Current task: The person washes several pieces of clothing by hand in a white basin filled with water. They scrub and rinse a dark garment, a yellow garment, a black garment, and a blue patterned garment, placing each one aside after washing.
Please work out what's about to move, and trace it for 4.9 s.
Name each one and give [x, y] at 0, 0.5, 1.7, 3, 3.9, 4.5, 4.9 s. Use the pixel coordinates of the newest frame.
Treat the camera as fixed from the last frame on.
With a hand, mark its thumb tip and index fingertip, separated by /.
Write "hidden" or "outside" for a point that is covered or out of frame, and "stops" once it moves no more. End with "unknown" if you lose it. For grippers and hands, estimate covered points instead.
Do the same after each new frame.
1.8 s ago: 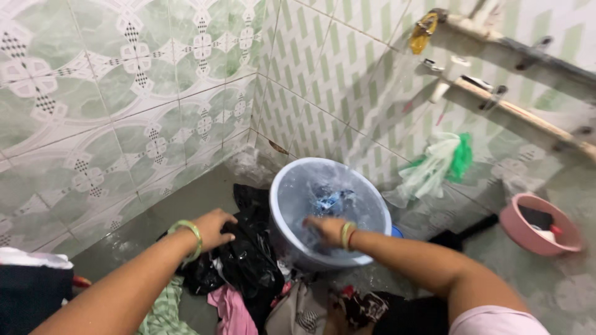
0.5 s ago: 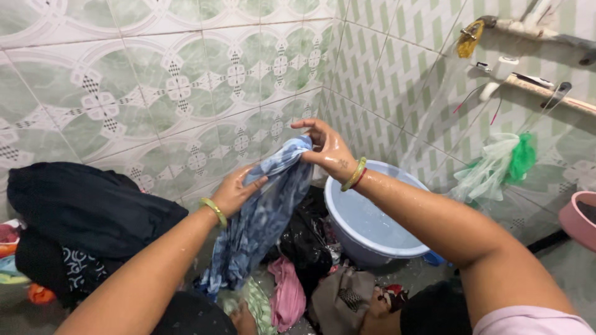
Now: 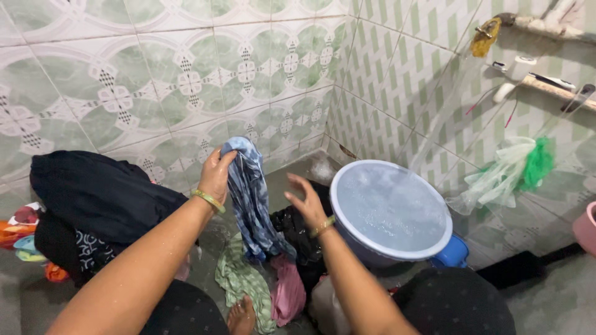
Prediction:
blue patterned garment: [251, 200] [258, 204] [111, 213] [133, 216] [133, 216] [133, 216] hidden
light green striped garment: [242, 279] [242, 279] [242, 279] [242, 279] [261, 268] [409, 121] [387, 199]
left hand: [237, 153]/[241, 147] [256, 163]/[258, 157] [118, 175]/[95, 157] [275, 232]/[254, 226] [255, 254]/[246, 250] [375, 157]/[372, 123] [371, 211]/[366, 190]
right hand: [288, 199]/[292, 179] [248, 259]/[271, 224] [135, 236]/[131, 192] [371, 209]/[368, 197] [374, 224]/[371, 211] [395, 158]/[414, 129] [426, 197]/[420, 188]

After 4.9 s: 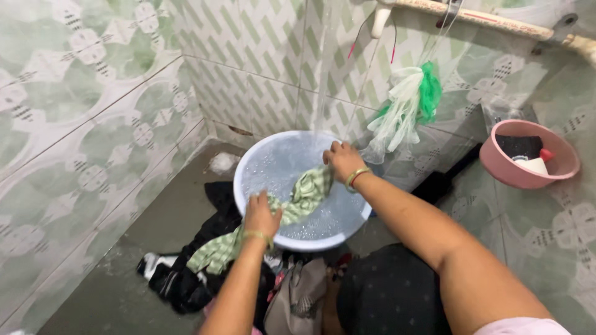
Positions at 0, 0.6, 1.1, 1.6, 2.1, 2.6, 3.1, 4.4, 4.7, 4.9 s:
light green striped garment: [284, 209] [257, 219] [291, 185] [279, 191] [313, 185] [295, 200] [313, 190] [306, 209] [308, 210] [310, 193]
left hand: [281, 211]/[266, 189] [302, 206]/[296, 197] [284, 192]/[277, 175] [243, 211]/[231, 218] [319, 195]/[304, 174] [300, 205]/[295, 199] [305, 186]/[300, 176] [297, 202]/[289, 201] [290, 199]/[287, 193] [282, 187]/[282, 176]
right hand: [332, 170]/[324, 162] [318, 217]/[314, 211] [321, 183]/[317, 172] [316, 221]/[308, 214] [324, 174]/[325, 163] [317, 211]/[313, 202] [321, 176]/[331, 173] [314, 203]/[312, 196] [328, 184]/[323, 178] [336, 174]/[331, 167]

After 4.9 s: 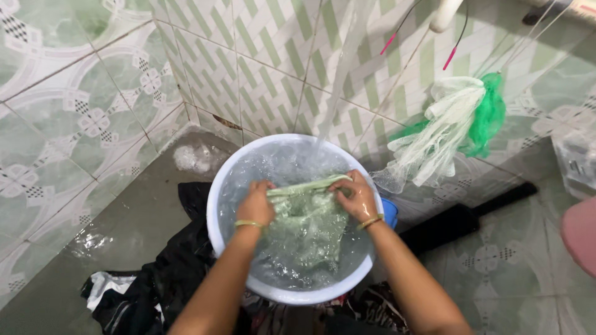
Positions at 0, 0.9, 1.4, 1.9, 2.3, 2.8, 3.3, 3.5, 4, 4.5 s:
light green striped garment: [305, 219] [296, 224] [291, 193] [290, 212] [294, 196] [289, 192] [301, 203] [305, 181] [302, 166] [290, 206]
left hand: [270, 206]/[272, 192] [275, 228]/[278, 220] [260, 189]/[266, 177] [275, 218]/[277, 211] [275, 188]/[275, 180] [285, 218]/[280, 205] [267, 207]/[277, 199] [256, 163]/[260, 152] [264, 149]/[270, 130] [292, 226]/[289, 206]
right hand: [341, 193]/[335, 184] [320, 235]/[303, 209] [321, 196]/[308, 173] [326, 230]/[309, 214] [314, 212]/[308, 181] [321, 224]/[308, 204] [338, 204]/[324, 185] [361, 179]/[349, 151] [358, 172]/[346, 132] [319, 237]/[304, 214]

